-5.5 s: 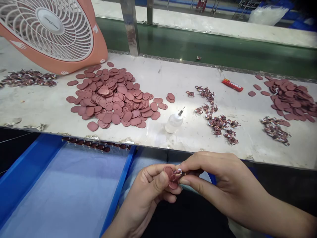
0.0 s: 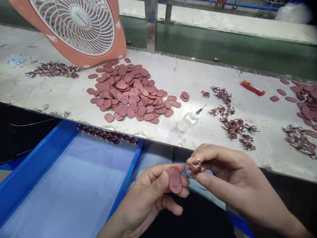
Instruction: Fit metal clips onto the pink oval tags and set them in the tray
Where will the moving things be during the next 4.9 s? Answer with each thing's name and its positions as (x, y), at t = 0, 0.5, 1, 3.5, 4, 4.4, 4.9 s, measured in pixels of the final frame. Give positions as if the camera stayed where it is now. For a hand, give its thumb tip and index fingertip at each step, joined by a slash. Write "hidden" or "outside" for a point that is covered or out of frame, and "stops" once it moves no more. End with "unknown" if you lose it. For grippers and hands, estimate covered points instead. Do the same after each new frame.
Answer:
pink oval tag: (174, 180) (175, 181) (178, 181) (179, 183) (171, 174) (161, 166) (158, 167)
small brown and silver clip: (196, 167) (188, 179) (187, 180) hidden (177, 181) (165, 167) (162, 167)
left hand: (170, 170)/(184, 173) (173, 172)/(185, 174) (177, 172)/(185, 185) (182, 181)/(189, 177) (169, 167)/(178, 169) (157, 160)/(163, 164) (154, 159)/(160, 166)
right hand: (191, 173)/(189, 166) (193, 185)/(182, 183) (199, 187)/(184, 192) unknown

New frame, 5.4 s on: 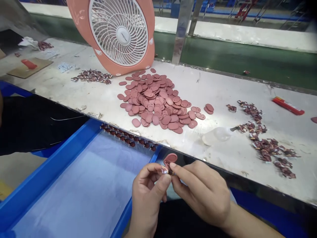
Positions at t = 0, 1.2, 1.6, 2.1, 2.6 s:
clear needle-tip glue bottle: (217, 136) (217, 136) (217, 136) (214, 136) (211, 158)
left hand: (168, 171)/(163, 172) (137, 149)/(133, 148) (135, 144)/(132, 145) (173, 151)/(166, 132) (180, 171)/(188, 173)
right hand: (176, 176)/(172, 167) (184, 182)/(179, 178) (194, 179)/(189, 173) (205, 142)/(214, 131) (196, 162)/(195, 155)

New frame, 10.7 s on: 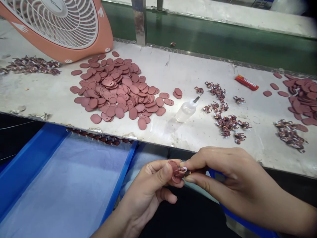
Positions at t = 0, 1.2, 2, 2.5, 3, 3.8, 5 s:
pink oval tag: (174, 171) (170, 181) (165, 173) (157, 170) (143, 151) hidden hidden
small brown and silver clip: (182, 172) hidden (170, 176) (161, 171) (139, 162) hidden hidden
pink oval tag: (142, 124) (142, 124) (142, 124) (142, 124) (142, 124) (142, 124) (143, 137)
left hand: (174, 162)/(182, 171) (175, 188)/(180, 176) (162, 166)/(172, 170) (154, 161)/(168, 165) (135, 166)/(135, 164) (119, 149)/(117, 149) (142, 147)/(148, 141)

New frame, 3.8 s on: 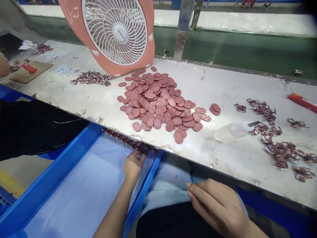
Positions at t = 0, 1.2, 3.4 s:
pink oval tag: (178, 138) (182, 151) (210, 192)
left hand: (144, 153)/(141, 153) (177, 159)/(187, 156) (207, 202)/(205, 180)
right hand: (192, 190)/(188, 187) (227, 141)/(229, 134) unknown

